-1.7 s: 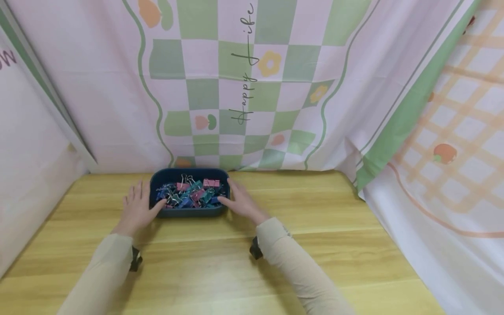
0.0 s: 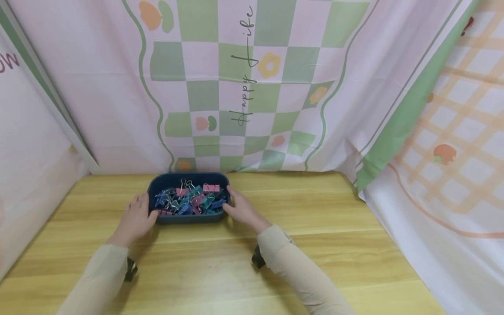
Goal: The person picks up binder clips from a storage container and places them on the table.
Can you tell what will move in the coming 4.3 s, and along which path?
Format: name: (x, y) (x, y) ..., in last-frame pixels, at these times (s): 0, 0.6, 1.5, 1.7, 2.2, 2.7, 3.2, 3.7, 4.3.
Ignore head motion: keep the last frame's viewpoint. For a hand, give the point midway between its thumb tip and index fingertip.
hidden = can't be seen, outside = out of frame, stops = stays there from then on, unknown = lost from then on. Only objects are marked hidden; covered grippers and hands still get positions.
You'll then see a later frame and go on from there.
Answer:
dark blue storage container: (189, 198) (185, 210) (182, 224) stops
pink binder clip: (211, 188) (209, 199) (208, 212) (208, 212) (207, 212) (207, 212) (207, 212) (206, 210) (213, 209)
left hand: (162, 201) (156, 215) (150, 230) stops
right hand: (235, 194) (234, 205) (234, 220) (234, 220) (231, 214) (221, 219) (218, 221) (219, 218) (228, 200)

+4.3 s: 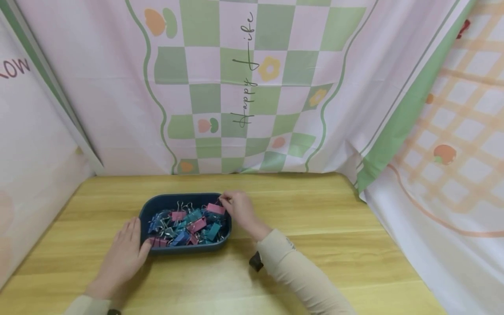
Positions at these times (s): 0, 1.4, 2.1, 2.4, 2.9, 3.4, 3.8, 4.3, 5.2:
pink binder clip: (215, 208) (245, 197) (249, 202) stops
right hand: (230, 200) (267, 191) (270, 199) (271, 200) (272, 202) (274, 192) (268, 182) (247, 183) (221, 213)

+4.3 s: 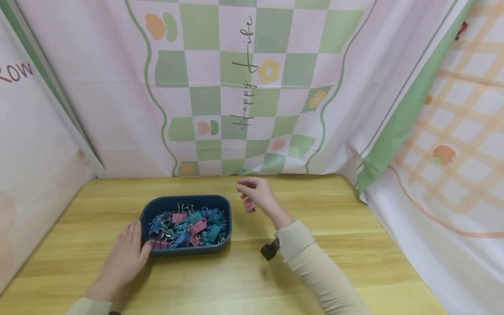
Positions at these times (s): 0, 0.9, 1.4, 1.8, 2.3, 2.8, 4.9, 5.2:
small teal binder clip: (213, 234) (213, 234) (213, 234) (213, 234) (211, 237) (209, 230) (256, 185) (263, 189)
right hand: (247, 185) (221, 215) (215, 229) (213, 234) (216, 235) (218, 224) (277, 181) (283, 185)

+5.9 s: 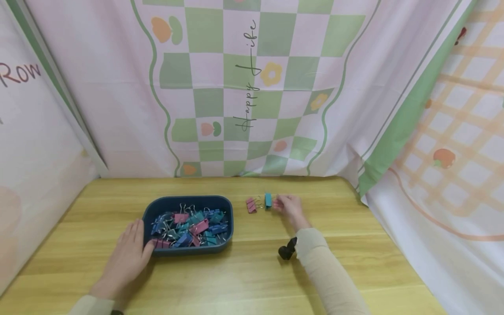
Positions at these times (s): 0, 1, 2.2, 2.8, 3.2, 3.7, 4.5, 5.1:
right hand: (287, 198) (292, 204) (290, 188) (267, 186) (246, 195) (226, 215) (211, 236) (207, 239)

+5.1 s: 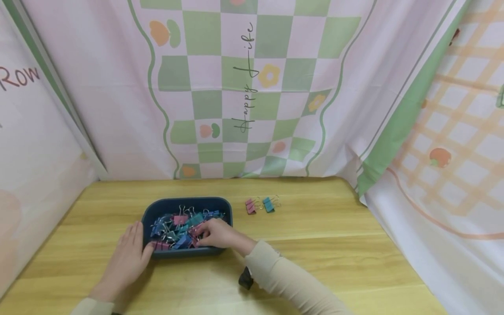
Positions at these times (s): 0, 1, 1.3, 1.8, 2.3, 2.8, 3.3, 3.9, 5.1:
large teal binder clip: hidden (210, 236) (213, 231) (215, 229) (224, 217) (237, 205) (252, 194) (274, 185) (288, 199)
right hand: (206, 241) (220, 229) (226, 223) (233, 217) (242, 205) (257, 192) (274, 185) (297, 179) (311, 196)

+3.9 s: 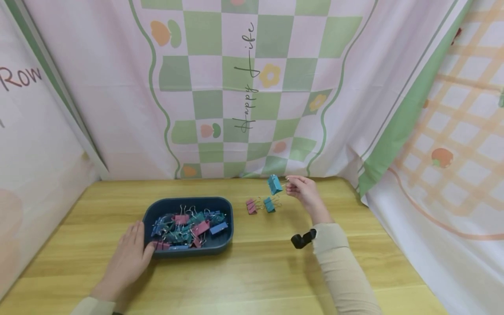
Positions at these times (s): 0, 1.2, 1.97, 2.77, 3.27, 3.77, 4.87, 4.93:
large teal binder clip: (275, 185) (288, 199) stops
right hand: (298, 179) (312, 196) (313, 200) (314, 201) (314, 185) (294, 171) (228, 202) (225, 205)

